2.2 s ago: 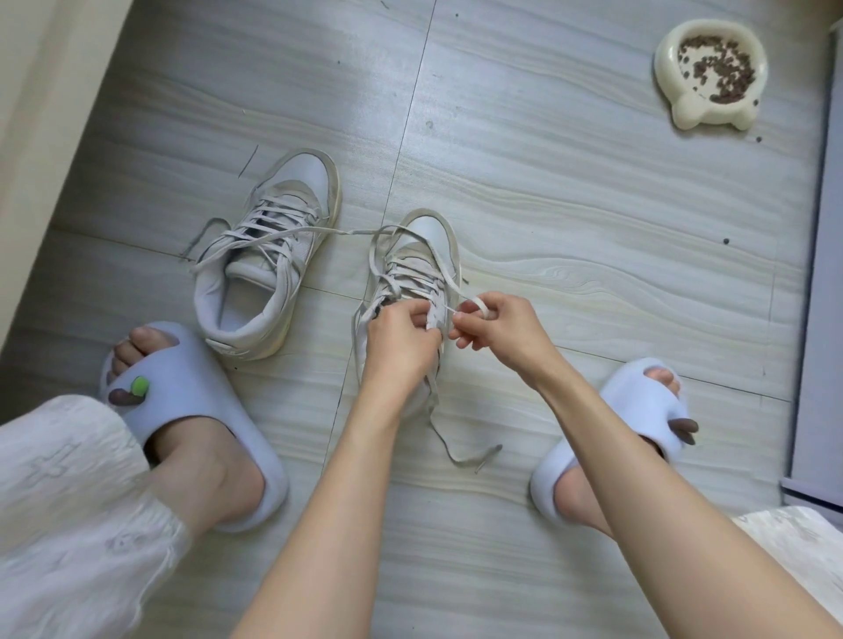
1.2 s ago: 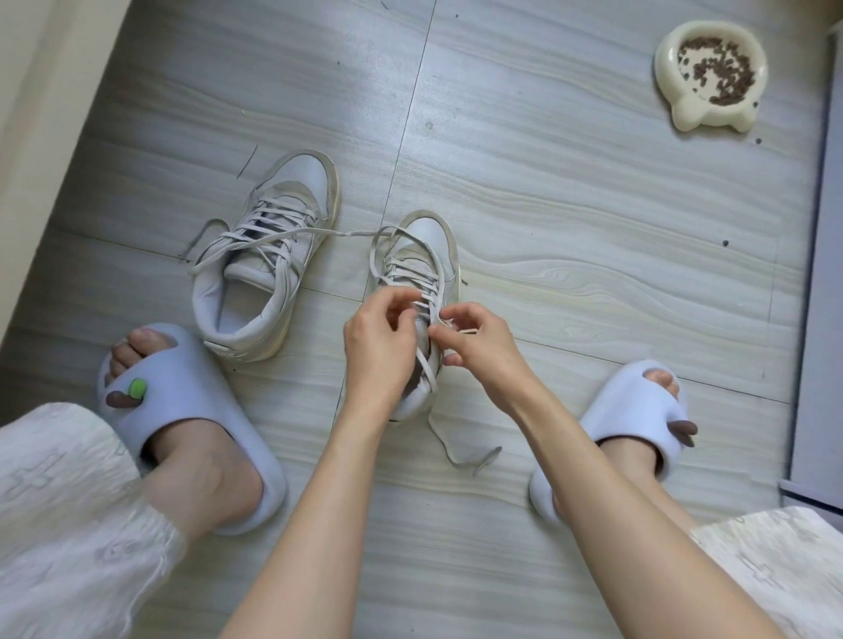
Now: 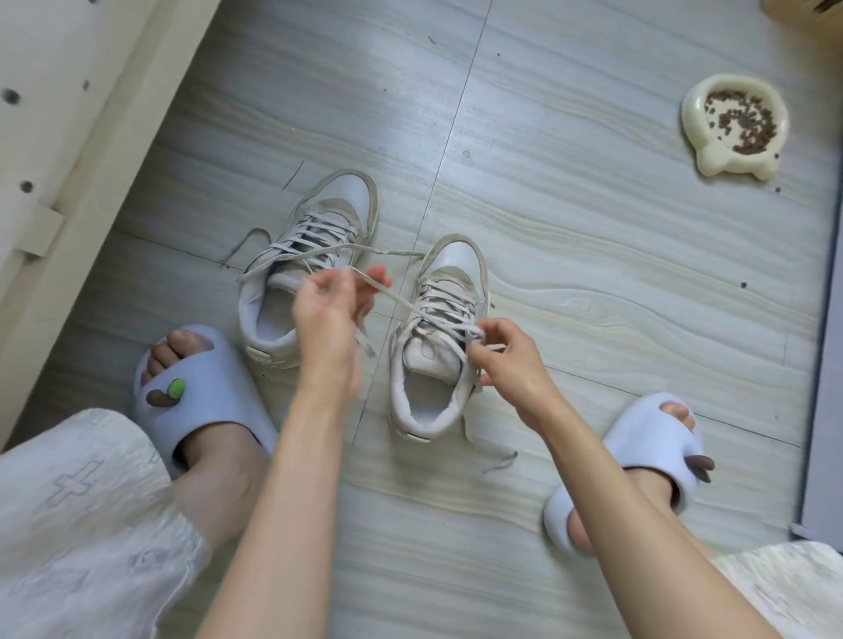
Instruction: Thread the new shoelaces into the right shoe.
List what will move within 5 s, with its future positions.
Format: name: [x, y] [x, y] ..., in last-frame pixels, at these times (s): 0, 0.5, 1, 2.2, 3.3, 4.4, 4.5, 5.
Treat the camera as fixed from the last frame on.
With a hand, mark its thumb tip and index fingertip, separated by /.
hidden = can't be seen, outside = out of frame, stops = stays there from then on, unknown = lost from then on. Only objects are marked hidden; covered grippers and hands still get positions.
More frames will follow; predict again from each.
white and beige sneaker: [439, 335] [439, 339] [438, 345] [453, 416] [448, 410] stops
white shoelace: [440, 314] [439, 323] [437, 335] [455, 413] [460, 460] [450, 416] [446, 410] [431, 379]
left hand: [342, 269]/[346, 271] [424, 351]/[406, 324] [410, 359]/[383, 324] [381, 452]/[375, 474] [390, 506]/[385, 504] [361, 468]/[358, 470] [367, 456]/[364, 452] [370, 398]/[361, 400]
right hand: [470, 348]/[466, 331] [442, 347]/[469, 340] [451, 372]/[472, 359] [549, 411]/[536, 407] [434, 465]/[426, 483] [527, 394]/[510, 407] [489, 409]/[475, 418] [450, 413]/[444, 401]

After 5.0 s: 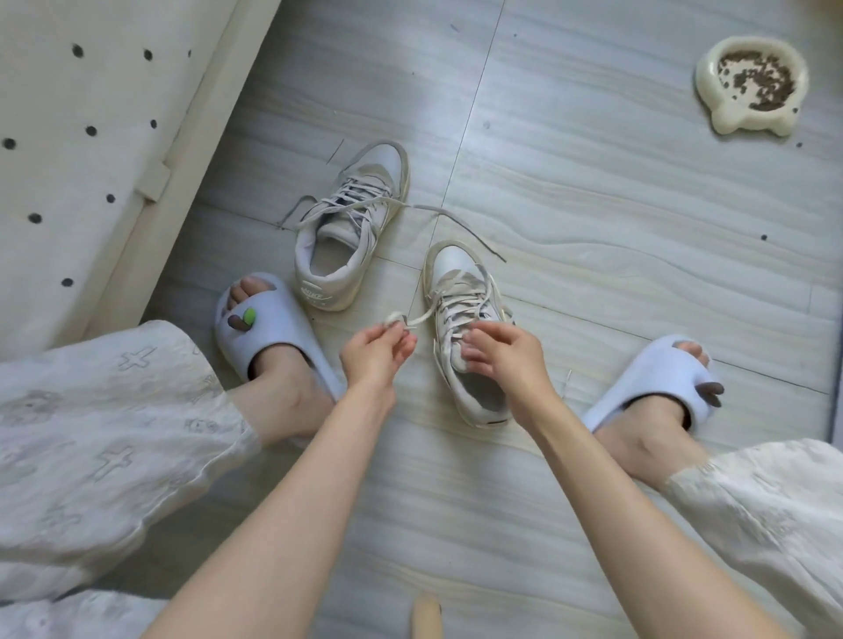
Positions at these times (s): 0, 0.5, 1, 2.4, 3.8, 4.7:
white and beige sneaker: [464, 327] [470, 324] [470, 325] [487, 355] [468, 312] [465, 307]
white shoelace: [456, 310] [462, 312] [465, 313] [491, 338] [472, 300] [471, 295]
left hand: [403, 328]/[396, 326] [426, 347]/[417, 344] [435, 342]/[431, 343] [447, 359]/[446, 361] [429, 307]/[426, 303] [429, 310]/[424, 308]
right hand: [473, 336]/[467, 329] [455, 355]/[434, 352] [454, 355]/[443, 355] [598, 299]/[582, 306] [544, 433]/[549, 454] [518, 298]/[527, 320]

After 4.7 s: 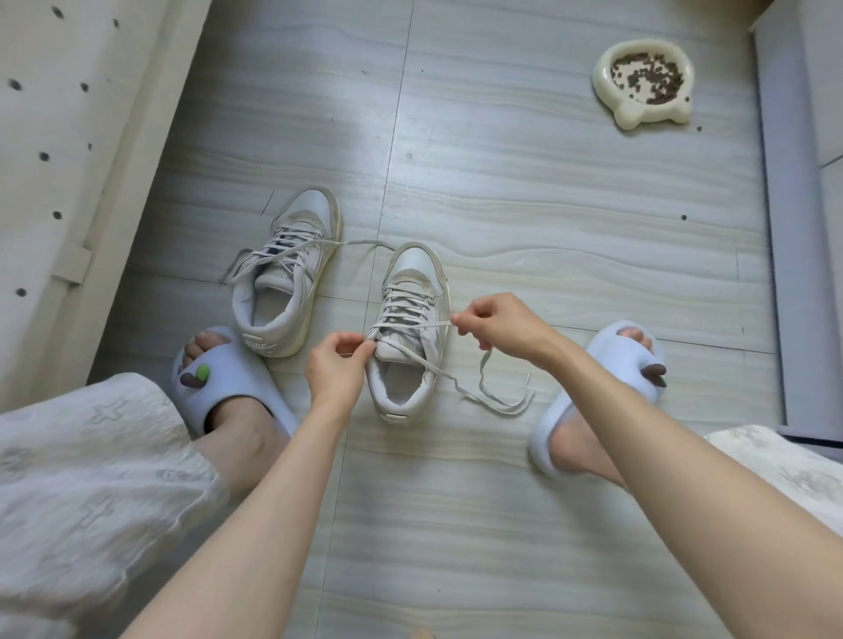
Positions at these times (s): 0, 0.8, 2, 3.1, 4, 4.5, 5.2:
white and beige sneaker: [407, 332] [411, 434] [418, 336] [411, 326] [409, 332] [405, 335] [413, 320]
white shoelace: [407, 320] [428, 337] [416, 306] [404, 313] [404, 313] [399, 322] [411, 300]
left hand: [373, 341]/[367, 340] [406, 277]/[429, 273] [404, 337]/[414, 328] [406, 337]/[424, 335] [381, 317]/[387, 319] [311, 368]/[298, 384] [289, 303]/[300, 337]
right hand: [450, 316]/[461, 336] [464, 336]/[457, 363] [469, 326]/[477, 335] [442, 334]/[441, 344] [415, 343]/[430, 340] [414, 344]/[428, 340] [439, 316]/[448, 317]

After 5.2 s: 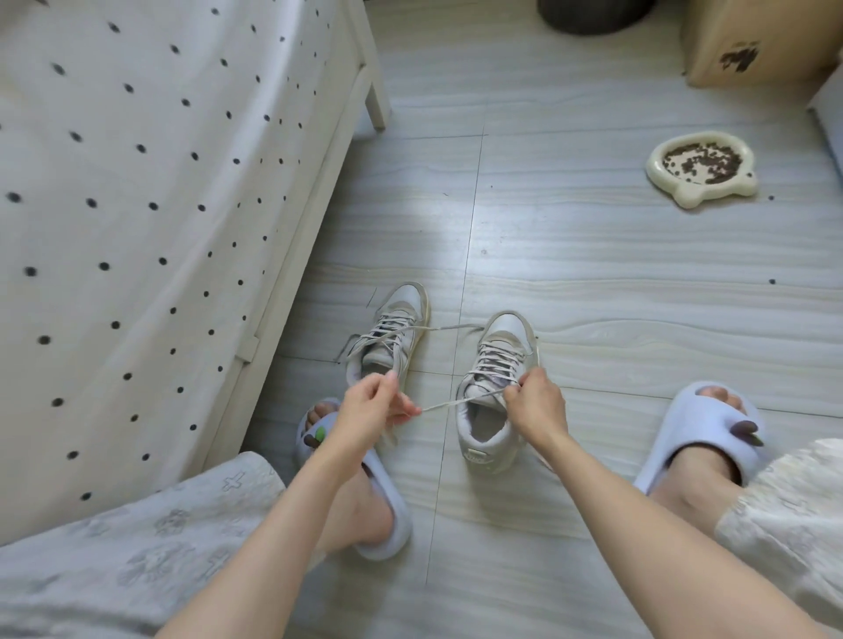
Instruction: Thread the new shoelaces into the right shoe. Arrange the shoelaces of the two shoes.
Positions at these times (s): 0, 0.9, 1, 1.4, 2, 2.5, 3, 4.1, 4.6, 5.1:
white and beige sneaker: [494, 390] [529, 344] stops
white and beige sneaker: [389, 341] [389, 341] [389, 341] [389, 341] [433, 371] [427, 364] stops
white shoelace: [491, 372] [536, 334] stops
white shoelace: [389, 329] [389, 329] [389, 329] [389, 329] [432, 360] stops
left hand: [394, 371]/[402, 398] [329, 168]/[347, 133] [341, 187]/[357, 167] [373, 317]/[372, 301] [427, 381]/[416, 366] [411, 374]/[410, 371] [417, 373]/[413, 373] stops
right hand: [518, 384]/[527, 385] [393, 186]/[400, 159] [389, 193]/[399, 176] [412, 284]/[411, 280] [439, 367]/[446, 356] [434, 371]/[423, 364] [446, 368]/[451, 364] [464, 381]/[481, 383] [449, 373]/[453, 373] [443, 343]/[447, 344]

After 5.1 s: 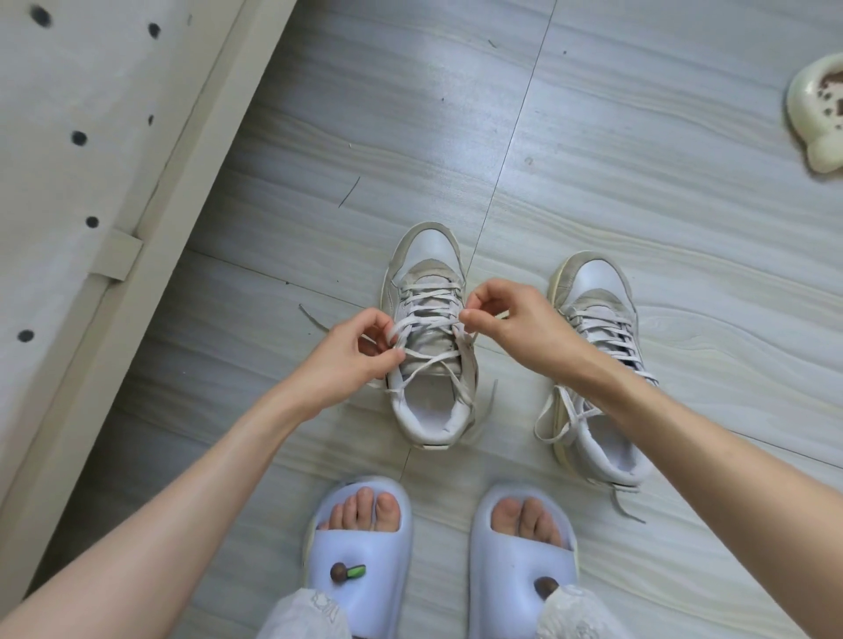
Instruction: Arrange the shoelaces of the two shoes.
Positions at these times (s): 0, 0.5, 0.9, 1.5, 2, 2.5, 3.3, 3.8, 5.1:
left hand: [405, 351]/[395, 344] [397, 321]/[401, 326] [410, 318]/[409, 326] [410, 318]/[408, 321] [412, 308]/[414, 307] [420, 284]/[417, 292] [403, 308]/[409, 300] [410, 296]/[410, 296] [410, 292]/[410, 291]
right hand: [457, 311]/[464, 316] [462, 326]/[461, 327] [455, 317]/[457, 327] [462, 316]/[464, 321] [462, 312]/[462, 308] [459, 293]/[457, 303] [459, 293]/[460, 296] [462, 296]/[463, 293] [461, 287]/[463, 296]

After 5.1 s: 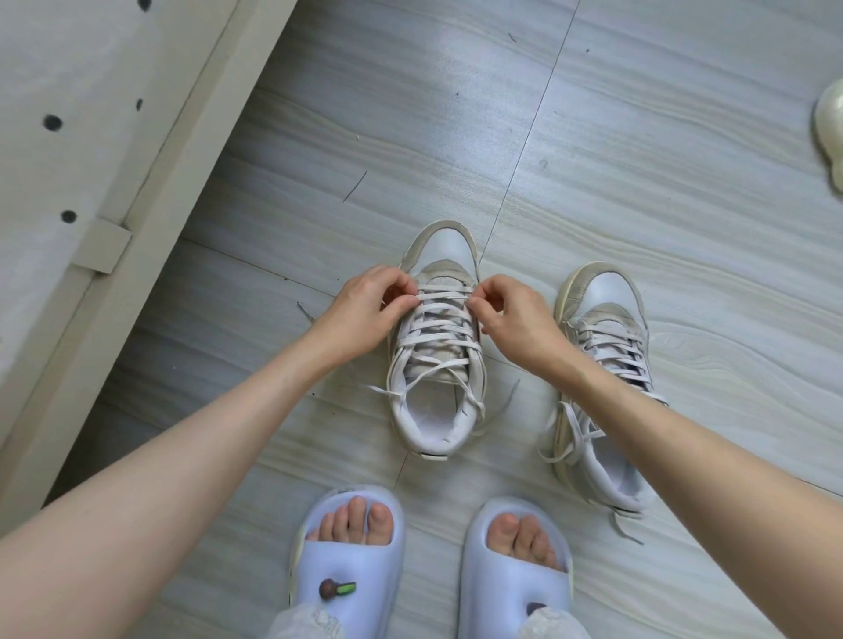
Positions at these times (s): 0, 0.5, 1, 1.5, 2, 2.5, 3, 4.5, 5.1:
left hand: [414, 297]/[414, 295] [434, 313]/[428, 309] [413, 311]/[412, 309] [426, 319]/[423, 319] [434, 332]/[427, 338] [412, 332]/[407, 334] [399, 376]/[381, 373] [415, 306]/[423, 307] [416, 311]/[418, 312]
right hand: [468, 294]/[469, 304] [455, 311]/[464, 318] [470, 313]/[475, 315] [466, 316]/[465, 324] [459, 333]/[459, 336] [481, 340]/[486, 337] [472, 381]/[488, 407] [473, 296]/[462, 298] [465, 300]/[468, 314]

